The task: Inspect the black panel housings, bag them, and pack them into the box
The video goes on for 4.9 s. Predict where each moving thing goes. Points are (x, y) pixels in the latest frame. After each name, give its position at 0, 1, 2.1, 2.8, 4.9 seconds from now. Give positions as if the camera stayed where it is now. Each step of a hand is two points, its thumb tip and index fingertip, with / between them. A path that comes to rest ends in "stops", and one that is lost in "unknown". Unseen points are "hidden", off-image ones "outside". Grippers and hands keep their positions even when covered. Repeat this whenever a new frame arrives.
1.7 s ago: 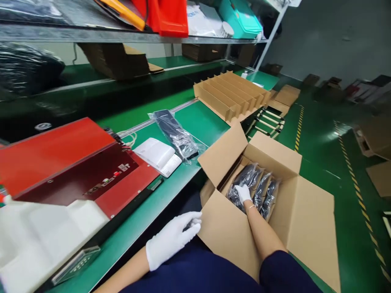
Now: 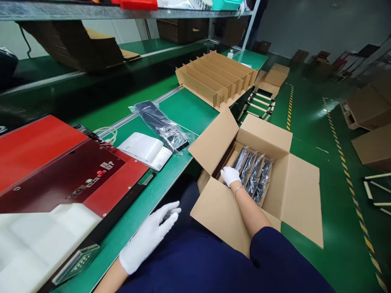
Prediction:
bagged black panel housing: (161, 125) (156, 127) (136, 191) (67, 205) (84, 207)
left hand: (177, 213)/(179, 204) (164, 218)/(171, 207) (132, 193)/(132, 172) (140, 194)/(154, 166) unknown
right hand: (218, 173)/(223, 172) (171, 131)/(177, 131) (194, 207)/(196, 196) (184, 211)/(182, 208) (161, 220)/(173, 230)

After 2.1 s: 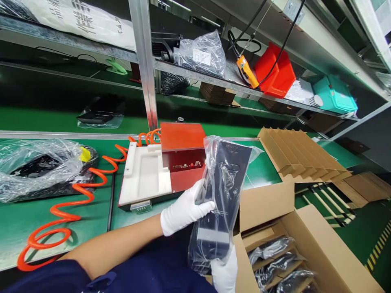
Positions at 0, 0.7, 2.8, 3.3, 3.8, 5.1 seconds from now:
bagged black panel housing: (220, 203) (219, 191) (208, 190) (216, 192) (224, 199) (225, 214)
left hand: (217, 202)/(215, 184) (235, 213)/(231, 193) unknown
right hand: (215, 252)/(221, 241) (223, 250)/(221, 245) (212, 240)/(209, 258) (220, 242)/(215, 264) (237, 217)/(225, 208) (241, 184)/(242, 171)

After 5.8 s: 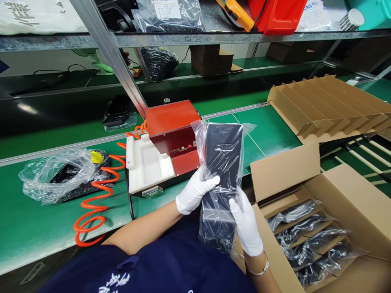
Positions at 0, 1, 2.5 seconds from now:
bagged black panel housing: (220, 184) (229, 184) (229, 189)
left hand: (221, 177)/(222, 161) (233, 188)/(229, 168) (235, 185)/(231, 171)
right hand: (229, 198)/(230, 183) (235, 202)/(236, 187) (240, 212)/(236, 198)

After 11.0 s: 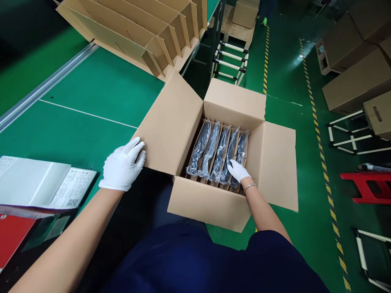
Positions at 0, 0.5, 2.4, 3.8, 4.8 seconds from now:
left hand: (143, 151)/(144, 145) (144, 152)/(144, 144) (211, 195)/(207, 172) (152, 166)/(159, 158) (154, 166)/(162, 160)
right hand: (226, 166)/(229, 161) (223, 165)/(228, 163) (215, 160)/(206, 164) (219, 153)/(219, 154) (210, 157)/(212, 159)

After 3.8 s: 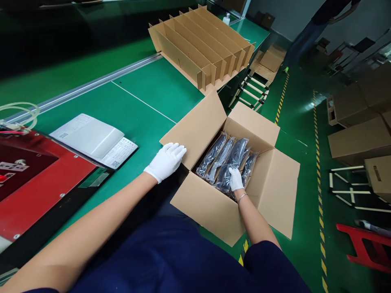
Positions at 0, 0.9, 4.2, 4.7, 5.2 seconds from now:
left hand: (179, 155)/(184, 151) (180, 156)/(186, 154) (165, 152)/(171, 142) stops
right hand: (229, 164)/(228, 165) (218, 166)/(219, 169) (235, 171)/(234, 171) (234, 172)/(231, 175) (228, 174)/(227, 176)

